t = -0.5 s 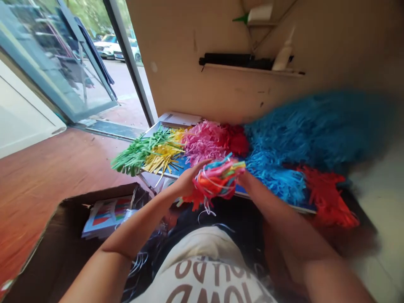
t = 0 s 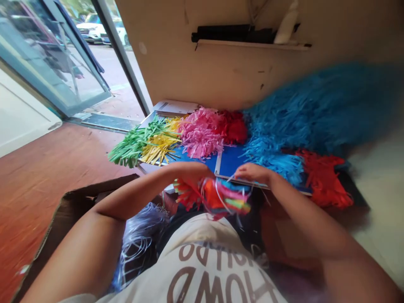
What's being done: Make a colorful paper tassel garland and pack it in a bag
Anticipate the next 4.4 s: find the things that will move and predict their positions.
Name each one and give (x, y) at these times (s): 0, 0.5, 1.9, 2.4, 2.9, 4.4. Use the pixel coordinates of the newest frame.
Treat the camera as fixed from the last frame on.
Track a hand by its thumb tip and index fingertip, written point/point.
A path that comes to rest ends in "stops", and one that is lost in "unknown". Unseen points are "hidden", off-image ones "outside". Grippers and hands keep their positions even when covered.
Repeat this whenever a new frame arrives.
multicolored tassel bundle with white string: (213, 194) (224, 192) (248, 157) stops
white printed packaging sleeve: (176, 107) (176, 107) (176, 107) (188, 121) (214, 153) (231, 183)
left hand: (207, 168)/(204, 164) (216, 185)/(221, 180) (187, 109)/(186, 107) unknown
right hand: (231, 176)/(238, 179) (232, 169)/(236, 171) unknown

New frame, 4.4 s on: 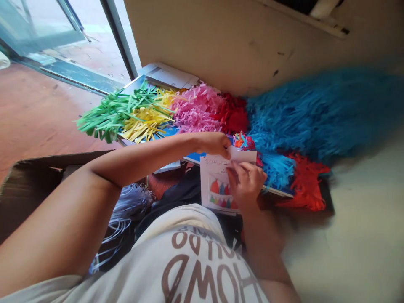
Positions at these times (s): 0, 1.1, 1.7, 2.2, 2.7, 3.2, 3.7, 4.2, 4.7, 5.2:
white printed packaging sleeve: (224, 179) (221, 183) (220, 199) (204, 217) (213, 228) (218, 224) (237, 208) (211, 215) (201, 223) (204, 211)
left hand: (229, 162)/(230, 160) (229, 162)/(225, 162) (222, 181)/(218, 185) (202, 197)/(193, 197) unknown
right hand: (229, 170)/(230, 164) (228, 169)/(229, 165) (247, 206)/(242, 192) (218, 229)/(208, 207) (226, 221)/(219, 210) (246, 205)/(242, 210) (254, 224)/(233, 203) (240, 229)/(225, 203) (239, 232)/(229, 220) (225, 237)/(225, 223)

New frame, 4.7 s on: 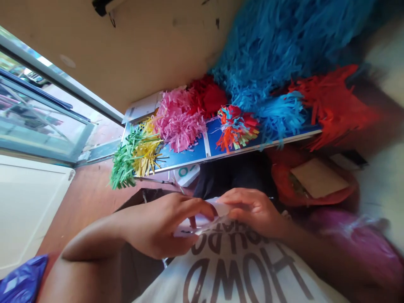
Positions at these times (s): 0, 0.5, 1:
white printed packaging sleeve: (203, 219) (204, 206) (210, 200)
left hand: (194, 234)/(213, 222) (206, 232)/(208, 235) (209, 213)/(214, 206)
right hand: (227, 215)/(218, 206) (221, 224)/(218, 210) (223, 209)/(223, 201)

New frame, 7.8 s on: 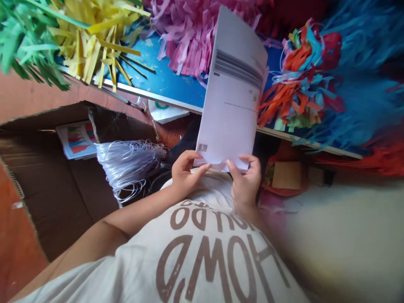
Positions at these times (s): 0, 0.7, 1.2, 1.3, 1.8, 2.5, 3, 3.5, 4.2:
white printed packaging sleeve: (232, 93) (241, 92) (238, 89) (233, 86) (247, 74) (246, 194) (264, 182) (281, 191) (303, 192)
left hand: (209, 164)/(204, 160) (210, 165)/(208, 166) (209, 166)/(201, 152) (206, 163)/(194, 146) (212, 162)/(209, 158) (246, 178)/(227, 170) (279, 156)/(279, 127) (287, 127)/(284, 143) (340, 127)/(311, 127)
right hand: (229, 161)/(238, 159) (223, 160)/(226, 167) (225, 159)/(232, 165) (226, 162)/(239, 159) (229, 165)/(249, 150) unknown

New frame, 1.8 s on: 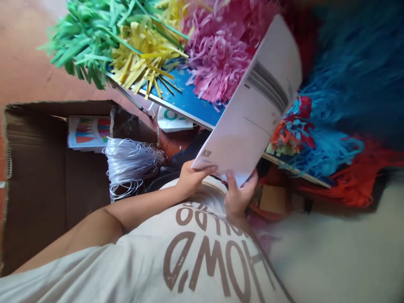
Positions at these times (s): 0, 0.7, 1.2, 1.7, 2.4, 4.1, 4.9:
white printed packaging sleeve: (251, 109) (250, 182) (258, 184) (270, 188) (284, 189) (350, 242) (363, 302)
brown cardboard sheet: (273, 199) hidden hidden hidden hidden (291, 204) outside
left hand: (217, 169)/(213, 165) (251, 170)/(239, 164) (272, 156)/(272, 144) (276, 141)/(274, 154) (301, 147)/(289, 148) (329, 200)/(391, 233) (356, 266)/(341, 258)
right hand: (230, 173)/(245, 165) (252, 233)/(276, 226) (316, 149)/(301, 149) (326, 166)/(320, 164) (333, 177)/(317, 174) (294, 205)/(296, 206) (388, 274)/(373, 258)

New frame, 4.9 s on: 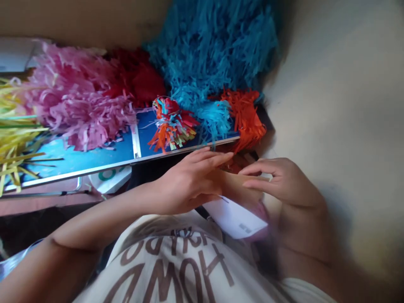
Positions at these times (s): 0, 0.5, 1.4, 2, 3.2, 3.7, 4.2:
white printed packaging sleeve: (235, 216) (198, 204) (196, 205) (194, 183) (187, 161) stops
brown cardboard sheet: (240, 188) (203, 180) (201, 178) (195, 154) (171, 141) (173, 141) (176, 138)
left hand: (219, 196)/(219, 196) (179, 188)/(187, 190) (179, 189)/(186, 191) (178, 170)/(181, 175) (166, 163)/(168, 168) (168, 165)/(169, 170) (166, 167)/(169, 172)
right hand: (242, 182)/(238, 178) (207, 172)/(209, 160) (211, 160)/(207, 161) (249, 152)/(249, 157) (178, 166)/(187, 159) (176, 166)/(187, 159) (186, 164)/(210, 151)

